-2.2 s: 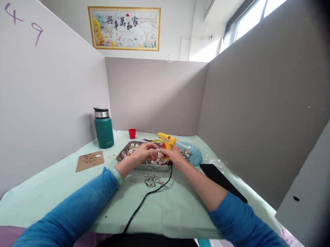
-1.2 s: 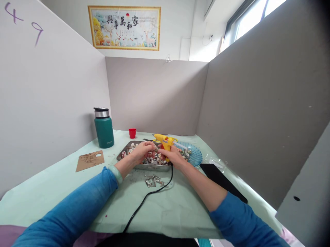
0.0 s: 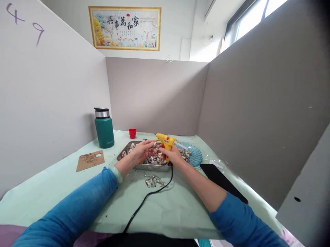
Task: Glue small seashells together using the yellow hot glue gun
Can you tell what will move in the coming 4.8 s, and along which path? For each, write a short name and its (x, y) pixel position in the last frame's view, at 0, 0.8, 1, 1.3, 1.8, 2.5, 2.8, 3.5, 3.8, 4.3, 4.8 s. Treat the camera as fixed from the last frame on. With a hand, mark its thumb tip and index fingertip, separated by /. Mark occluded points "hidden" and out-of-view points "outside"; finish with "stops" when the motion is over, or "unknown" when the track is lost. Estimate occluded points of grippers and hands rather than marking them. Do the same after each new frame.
yellow hot glue gun: (168, 142) (169, 141) (169, 141) (169, 141) (169, 141) (169, 141) (169, 141) (168, 141) (188, 130) (199, 125) (185, 134)
left hand: (155, 144)/(157, 142) (154, 143)/(154, 145) (154, 143)/(154, 146) (156, 144)/(155, 148) (154, 144)/(154, 147) (154, 147)/(155, 147) (154, 145)/(154, 147) (154, 146)/(156, 145) (158, 146)/(159, 146) (182, 153)/(180, 154) (167, 151)/(168, 153)
right hand: (159, 148)/(160, 147) (160, 148)/(161, 145) (160, 148)/(161, 145) (160, 148)/(161, 145) (160, 148)/(161, 145) (160, 149)/(161, 145) (160, 148)/(161, 145) (160, 148)/(161, 145) (178, 134)/(180, 131) (189, 128)/(191, 125) (177, 137)/(179, 137)

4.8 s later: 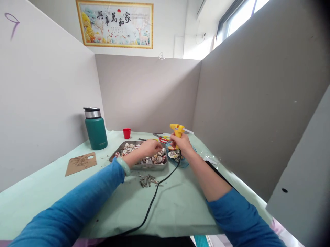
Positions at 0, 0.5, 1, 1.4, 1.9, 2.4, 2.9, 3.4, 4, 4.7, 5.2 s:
yellow hot glue gun: (178, 132) (175, 138) (175, 139) (182, 137) (189, 136) (192, 134) (189, 135) (188, 128) (164, 139) (166, 138) (167, 139)
left hand: (161, 150)/(162, 152) (149, 150)/(149, 154) (149, 152)/(148, 156) (150, 152)/(147, 156) (150, 153)/(147, 157) (150, 153)/(147, 157) (149, 154)/(147, 158) (143, 151)/(147, 150) (155, 146)/(154, 149) (146, 151)/(150, 150) (150, 152)/(151, 150)
right hand: (170, 136)/(172, 135) (167, 142)/(170, 143) (169, 140)/(170, 143) (174, 139)/(175, 142) (181, 136)/(182, 139) (184, 135)/(185, 138) (182, 136)/(183, 139) (180, 130)/(179, 133) (155, 145)/(156, 143) (157, 144)/(158, 142) (158, 143)/(158, 142)

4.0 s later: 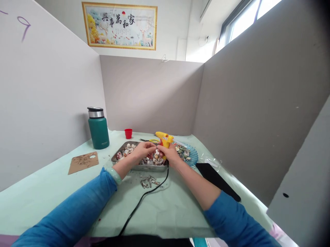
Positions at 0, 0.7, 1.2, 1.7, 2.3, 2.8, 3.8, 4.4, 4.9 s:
yellow hot glue gun: (166, 140) (168, 140) (168, 140) (165, 141) (169, 140) (176, 138) (170, 139) stops
left hand: (157, 147)/(156, 150) (148, 152)/(151, 151) (152, 153)/(153, 151) (154, 149)/(156, 145) (140, 156)/(144, 154) (160, 150)/(161, 149) (141, 152)/(142, 150) (158, 155)/(160, 154) (157, 162)/(158, 160)
right hand: (157, 146)/(158, 144) (159, 145)/(160, 143) (160, 144)/(160, 143) (157, 147)/(159, 144) (160, 145)/(162, 143) (166, 142)/(168, 140) (162, 144)/(164, 141) stops

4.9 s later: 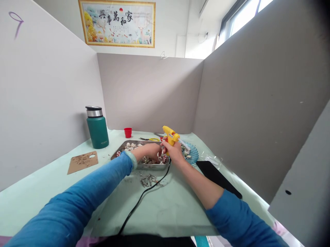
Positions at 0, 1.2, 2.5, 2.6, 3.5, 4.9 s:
yellow hot glue gun: (171, 136) (172, 136) (171, 137) (171, 136) (169, 138) (164, 139)
left hand: (158, 160)/(159, 158) (155, 155)/(156, 154) (149, 155)/(151, 155) (150, 159)/(151, 157) (152, 157)/(152, 157) (154, 150)/(155, 147)
right hand: (163, 142)/(165, 139) (164, 142)/(165, 139) (163, 142)/(164, 139) (163, 142)/(164, 140) (161, 145)/(162, 142) (157, 146)/(158, 142)

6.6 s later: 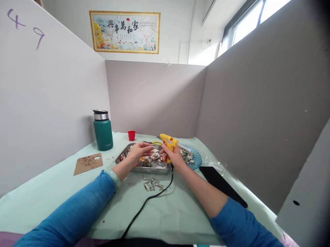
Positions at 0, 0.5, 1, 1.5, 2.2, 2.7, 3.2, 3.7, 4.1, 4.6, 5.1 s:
yellow hot glue gun: (170, 143) (163, 148) stops
tiny seashell: (153, 146) (148, 144) stops
left hand: (154, 147)/(151, 146) (149, 144)/(145, 143) stops
right hand: (162, 145)/(162, 148) (158, 151)/(156, 159) stops

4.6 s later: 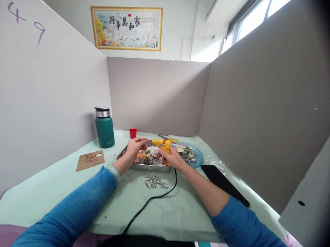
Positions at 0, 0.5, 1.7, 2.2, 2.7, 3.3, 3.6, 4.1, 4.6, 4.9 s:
yellow hot glue gun: (164, 145) (165, 145) (164, 145) (165, 145) (166, 144) (171, 141) (169, 142) (172, 141) stops
tiny seashell: (147, 141) (148, 141) (148, 142) (148, 141) (148, 141) (154, 145) (158, 150) hidden hidden hidden
left hand: (148, 141)/(147, 140) (148, 142)/(147, 140) (150, 142)/(147, 141) (149, 142)/(147, 141) (149, 142)/(146, 141) (155, 148)/(154, 147) (159, 153)/(158, 153) (155, 151)/(155, 151) (146, 154)/(144, 154) (155, 147)/(154, 148)
right hand: (159, 149)/(158, 157) (159, 149)/(158, 157) (159, 150)/(157, 157) (159, 149)/(158, 157) (159, 149)/(158, 156) (164, 144)/(163, 148) (162, 151)/(162, 150) (164, 148)/(165, 146) stops

